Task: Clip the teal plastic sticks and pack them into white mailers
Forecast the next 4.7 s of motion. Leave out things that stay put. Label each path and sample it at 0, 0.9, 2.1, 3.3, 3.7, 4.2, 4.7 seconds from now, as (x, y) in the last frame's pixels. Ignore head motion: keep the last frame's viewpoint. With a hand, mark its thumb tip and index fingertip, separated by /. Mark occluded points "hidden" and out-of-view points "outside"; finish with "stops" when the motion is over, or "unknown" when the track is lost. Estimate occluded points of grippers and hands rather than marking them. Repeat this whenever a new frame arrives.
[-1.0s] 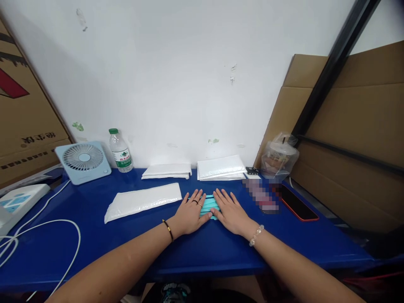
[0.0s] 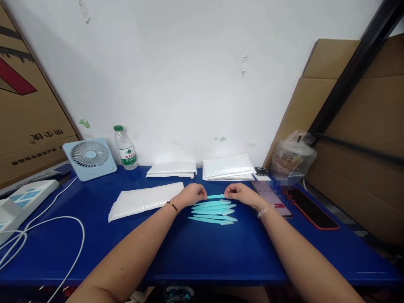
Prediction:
left hand: (206, 198)/(206, 198) (205, 199)/(203, 201) (212, 210)/(209, 204) (206, 203)/(204, 203) (206, 202)/(203, 199) (198, 198)/(199, 201) (209, 207)/(208, 207)
right hand: (223, 196)/(225, 198) (225, 199)/(228, 200) (230, 210)/(232, 208) (225, 203)/(229, 204) (228, 203)/(230, 203) (231, 199)/(232, 199) (225, 206)/(229, 207)

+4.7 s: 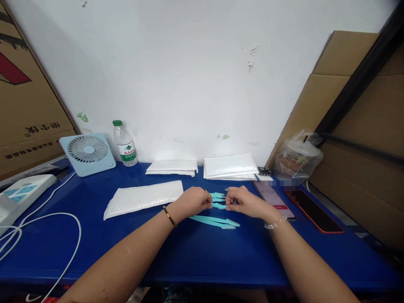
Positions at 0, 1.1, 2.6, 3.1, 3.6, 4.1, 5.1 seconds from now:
left hand: (210, 207)/(209, 207) (212, 216)/(209, 208) (209, 195)/(210, 200) (206, 189)/(205, 193) (207, 192)/(207, 196) (208, 208)/(208, 202) (203, 192)/(202, 196)
right hand: (227, 207)/(231, 207) (230, 231)/(228, 224) (223, 194)/(222, 196) (230, 189)/(229, 185) (225, 194)/(224, 191) (234, 184)/(235, 182) (233, 187)/(231, 183)

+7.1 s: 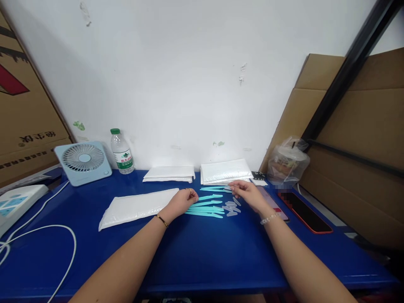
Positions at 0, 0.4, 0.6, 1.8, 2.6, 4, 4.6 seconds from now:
right hand: (231, 188)/(229, 187) (230, 186)/(231, 189) (228, 187)/(228, 190) (230, 194)/(230, 196) (230, 194)/(230, 195) (228, 196)/(229, 197) (227, 198)/(229, 196)

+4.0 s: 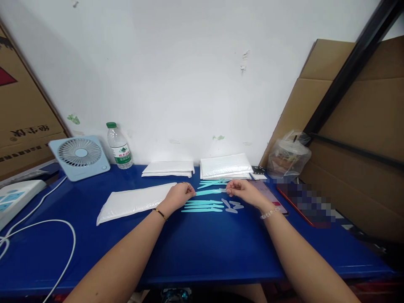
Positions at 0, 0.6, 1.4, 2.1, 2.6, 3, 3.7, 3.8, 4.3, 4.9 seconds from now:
left hand: (195, 194)/(193, 195) (195, 192)/(193, 195) (198, 200)/(195, 201) (199, 192)/(196, 193) (200, 192)/(196, 193) (200, 192)/(197, 193) (199, 198)/(198, 193) (199, 202)/(198, 199) (198, 193)/(196, 194) (198, 193)/(195, 194)
right hand: (227, 190)/(228, 191) (226, 193)/(228, 190) (225, 203)/(227, 203) (227, 184)/(227, 185) (223, 185)/(223, 187) (222, 185)/(221, 189) (229, 184)/(229, 182) (231, 194)/(230, 193) (229, 189)/(228, 191) (229, 182)/(229, 182)

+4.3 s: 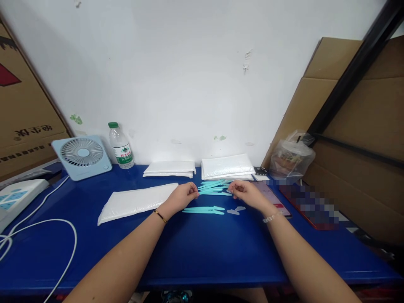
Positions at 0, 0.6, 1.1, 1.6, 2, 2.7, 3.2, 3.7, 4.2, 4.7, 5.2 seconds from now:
left hand: (199, 194)/(197, 195) (199, 193)/(197, 194) (200, 193)/(197, 194) (202, 194)/(199, 196) (203, 207)/(201, 204) (201, 200)/(198, 202) (199, 193)/(198, 196) (204, 196)/(202, 187) (203, 207)/(200, 209) (204, 209)/(204, 207) (206, 199)/(203, 201)
right hand: (231, 190)/(230, 192) (231, 183)/(231, 183) (223, 187)/(223, 190) (222, 188)/(222, 192) (230, 203)/(230, 199) (238, 216)/(237, 216) (227, 193)/(226, 195) (227, 186)/(225, 182) (233, 202)/(231, 204) (228, 204)/(228, 207) (231, 192)/(231, 197)

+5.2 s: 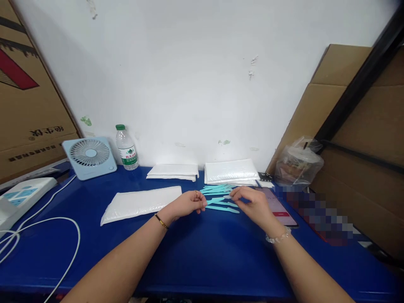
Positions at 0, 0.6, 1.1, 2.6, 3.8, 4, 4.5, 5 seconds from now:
bunch of teal plastic sticks: (217, 192) (217, 192) (215, 195) (237, 183) (209, 202) (203, 199) (202, 193) (185, 183)
white bubble mailer: (141, 203) (141, 203) (141, 203) (162, 181) (177, 186) (169, 186) (162, 183) (180, 186)
left hand: (209, 203)/(205, 206) (211, 210)/(207, 213) (202, 195)/(201, 190) (172, 178)/(172, 159) (176, 177)/(181, 174) (170, 179)/(175, 176) (169, 181)/(175, 175) (175, 179)/(185, 170)
right hand: (235, 197)/(234, 203) (228, 204)/(224, 213) (227, 209)/(222, 192) (228, 187)/(227, 187) (215, 215)/(214, 214) (215, 207)/(213, 206) (213, 197)/(212, 192) (204, 192)/(202, 186)

